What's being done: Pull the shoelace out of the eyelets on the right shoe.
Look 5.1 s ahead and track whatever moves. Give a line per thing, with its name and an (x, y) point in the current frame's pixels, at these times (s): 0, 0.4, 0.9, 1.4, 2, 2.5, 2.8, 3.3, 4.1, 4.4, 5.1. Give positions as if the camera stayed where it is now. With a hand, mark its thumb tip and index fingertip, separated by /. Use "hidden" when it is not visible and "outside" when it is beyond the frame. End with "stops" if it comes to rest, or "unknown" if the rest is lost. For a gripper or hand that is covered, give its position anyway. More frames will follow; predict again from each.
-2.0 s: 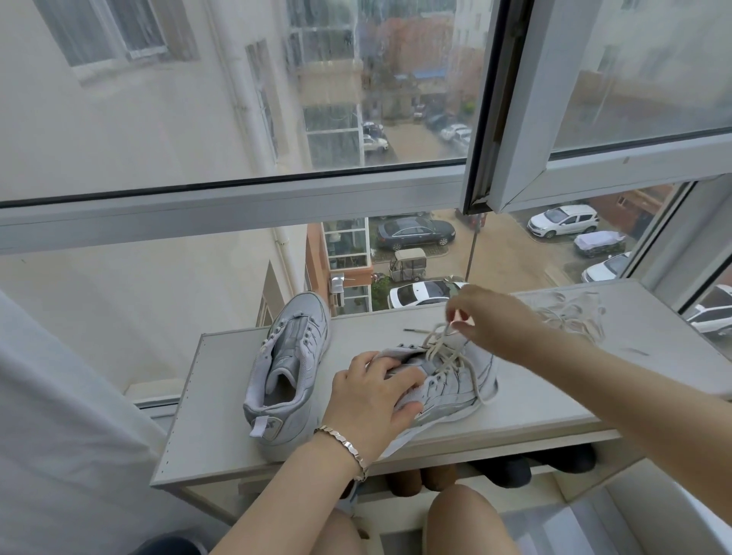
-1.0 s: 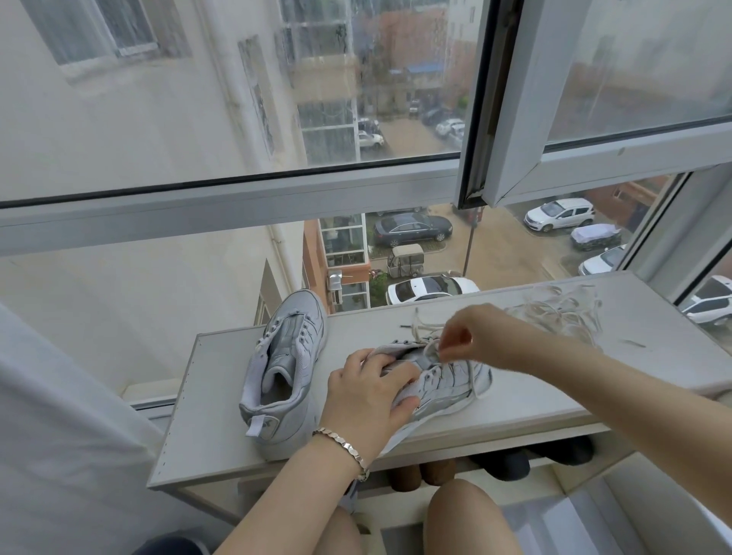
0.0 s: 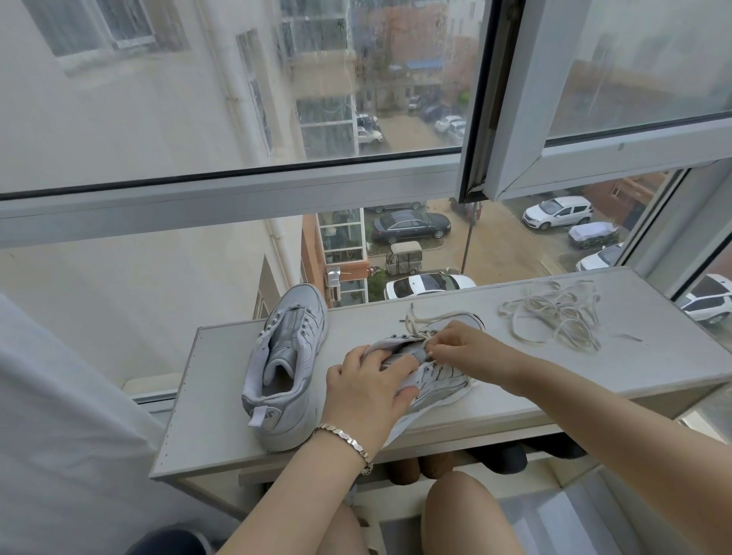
white sneaker: (419, 379) (420, 378) (407, 378) (401, 372) (403, 375) (402, 374) (403, 374) (408, 388) stops
off-white shoelace: (424, 335) (433, 338) (408, 335) (436, 346) (414, 340) (423, 337) (427, 337) (409, 338) (440, 353) (447, 365) (442, 355)
left hand: (416, 387)/(410, 361) (416, 387)/(407, 364) (403, 404)/(402, 373) (395, 402)/(394, 374) (403, 395)/(396, 369) (400, 399)/(400, 368) (402, 394)/(400, 365) stops
right hand: (428, 348)/(435, 365) (437, 351)/(441, 357) (403, 334)/(434, 363) (499, 304)/(511, 347) (411, 344)/(415, 348) (461, 328)/(464, 345) (468, 342)/(499, 349) (407, 340)/(412, 339) (467, 328)/(450, 320) (413, 327)/(394, 318) (487, 319)/(479, 306)

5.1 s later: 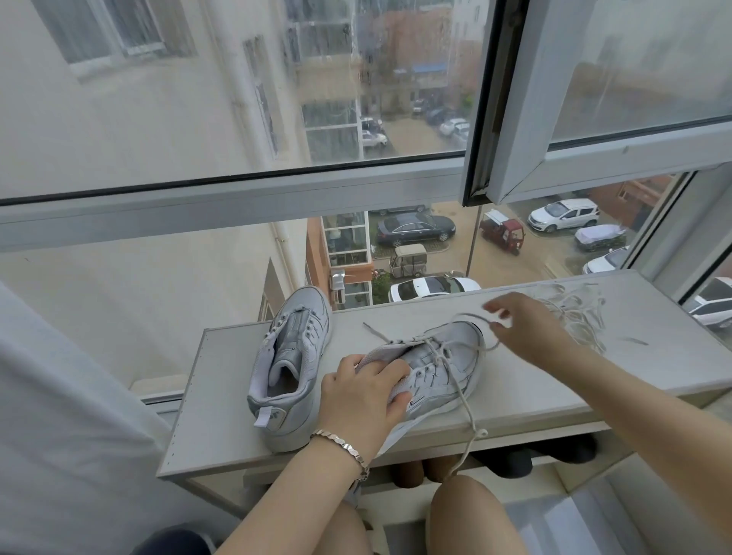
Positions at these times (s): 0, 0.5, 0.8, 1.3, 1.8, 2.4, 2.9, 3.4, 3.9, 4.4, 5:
off-white shoelace: (446, 357) (444, 355) (444, 355) (444, 356) (446, 356) (451, 372) (449, 371) (447, 368) (446, 364) (437, 363) (436, 364)
left hand: (410, 393)/(401, 371) (409, 393)/(400, 371) (409, 393)/(400, 370) (411, 394)/(403, 369) (412, 395)/(404, 374) (411, 394)/(404, 373) (412, 397)/(403, 373) (413, 398)/(403, 374) (411, 329)/(407, 315) (406, 324)/(403, 329) (400, 331)/(396, 342)
right hand: (492, 321)/(483, 308) (458, 308)/(456, 314) (488, 313)/(475, 297) (437, 323)/(441, 325) (484, 311)/(490, 318) (422, 328)/(409, 334) (417, 331)/(411, 333) (425, 335)/(423, 340) (426, 334)/(426, 338) (420, 334)/(419, 339) (442, 317)/(443, 330)

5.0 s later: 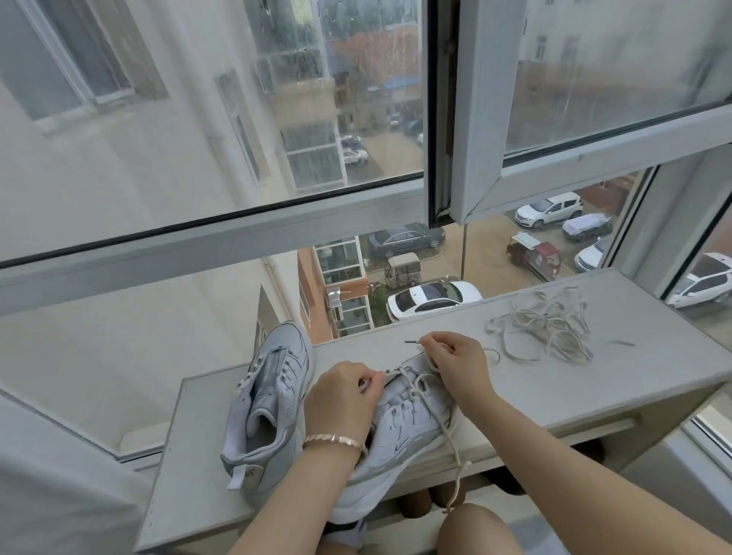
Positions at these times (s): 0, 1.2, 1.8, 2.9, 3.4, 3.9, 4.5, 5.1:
white sneaker: (391, 426) (388, 438) (395, 419) (422, 414) (434, 408) (434, 407) (439, 433) (427, 426)
off-white shoelace: (421, 392) (411, 389) (423, 392) (356, 384) (361, 361) (373, 364) (398, 378) (354, 367)
left hand: (378, 364)/(376, 376) (361, 378)/(360, 410) (355, 379)/(352, 394) (320, 344)/(318, 366) (321, 340)/(293, 373) (323, 365)/(326, 339) (395, 366)/(387, 374) (274, 342)/(293, 353)
right hand: (423, 342)/(423, 357) (392, 353)/(403, 355) (390, 364)/(395, 340) (442, 383)/(438, 369) (451, 375)/(456, 371) (452, 375)/(461, 377) (422, 391)/(433, 379) (426, 377)/(442, 377)

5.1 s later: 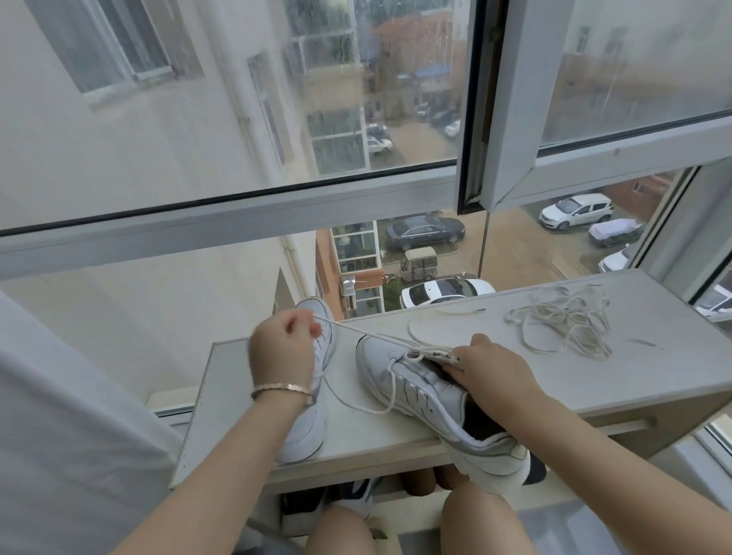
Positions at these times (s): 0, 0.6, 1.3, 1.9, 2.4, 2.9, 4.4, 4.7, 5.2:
white sneaker: (440, 403) (447, 410) (441, 407) (440, 405) (448, 397) (446, 392) (435, 417) (405, 437) (393, 435)
off-white shoelace: (377, 339) (417, 358) (395, 371) (394, 377) (395, 368) (391, 366) (398, 343) (401, 360) (458, 361)
left hand: (304, 310)/(321, 322) (413, 347)/(406, 346) (364, 333)/(378, 333) (382, 350)/(391, 372) (385, 354)/(364, 342) (367, 308)/(354, 302) (412, 380)/(405, 396) (380, 383)/(374, 397) (374, 372)/(367, 380)
right hand: (443, 357)/(457, 359) (437, 360)/(452, 363) (443, 361)/(455, 367) (456, 365)/(458, 369) (466, 356)/(462, 351) (485, 410)/(473, 389) (443, 350)/(467, 372) (409, 363)/(400, 363) (500, 324)/(487, 319)

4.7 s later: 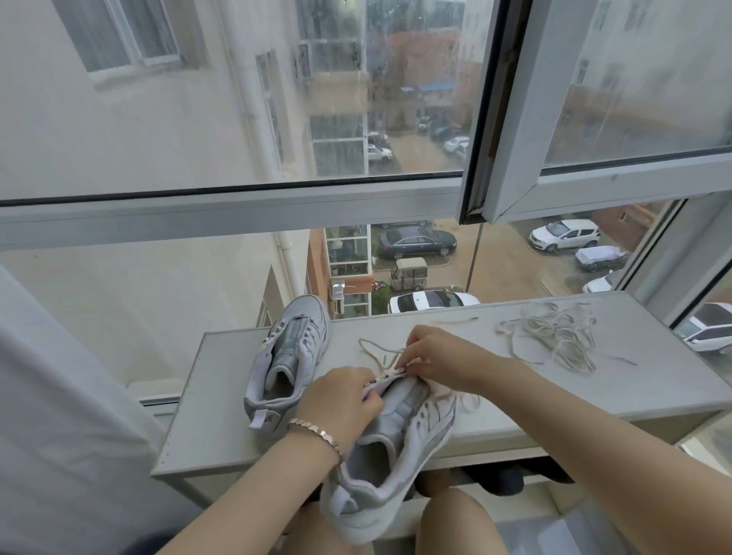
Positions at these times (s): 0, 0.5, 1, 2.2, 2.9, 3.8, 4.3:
white sneaker: (395, 437) (382, 435) (389, 444) (370, 405) (380, 405) stops
off-white shoelace: (396, 362) (450, 367) (445, 394) (431, 381) (443, 361) (416, 349) (416, 350)
left hand: (373, 383)/(366, 396) (369, 372)/(361, 379) (381, 377)/(368, 382) (395, 375)/(391, 345) (393, 370)/(386, 346) stops
right hand: (403, 366)/(393, 366) (493, 334)/(480, 329) (417, 342)/(412, 346) (397, 358)/(413, 362) (493, 334)/(511, 346) (408, 350)/(413, 348) (414, 353)/(420, 335)

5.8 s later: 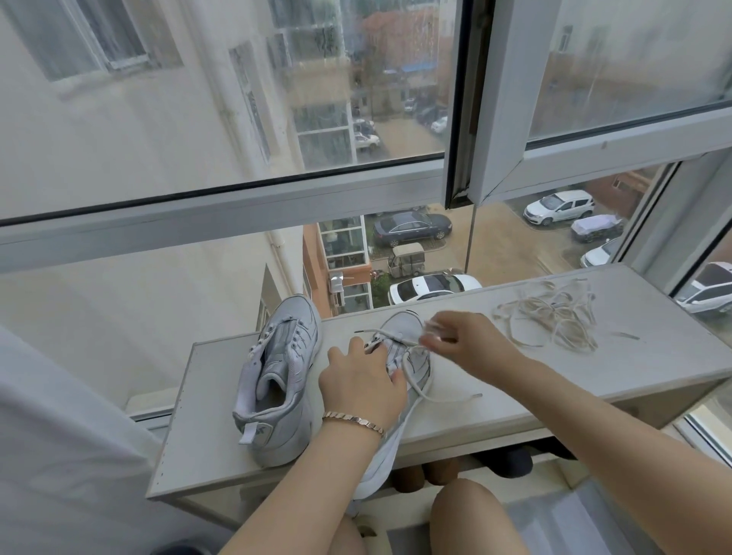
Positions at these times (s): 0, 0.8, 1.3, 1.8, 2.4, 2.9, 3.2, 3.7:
white sneaker: (384, 398) (385, 398) (388, 398) (389, 395) (390, 393) (395, 390) (394, 394) (400, 398)
off-white shoelace: (414, 355) (454, 364) (476, 330) (432, 351) (438, 324) (466, 334) (457, 333) (458, 340)
left hand: (396, 359)/(385, 340) (397, 359)/(388, 346) (400, 357)/(393, 341) (401, 358)/(394, 335) (406, 353)/(395, 336) (411, 348)/(398, 340) (411, 351)/(401, 344) (425, 362)/(418, 353)
right hand: (419, 335)/(442, 344) (522, 386)/(551, 392) (460, 327)/(457, 329) (419, 349)/(445, 359) (450, 322)/(447, 330) (443, 316)/(458, 333) (422, 338)/(440, 342) (429, 336)/(435, 350)

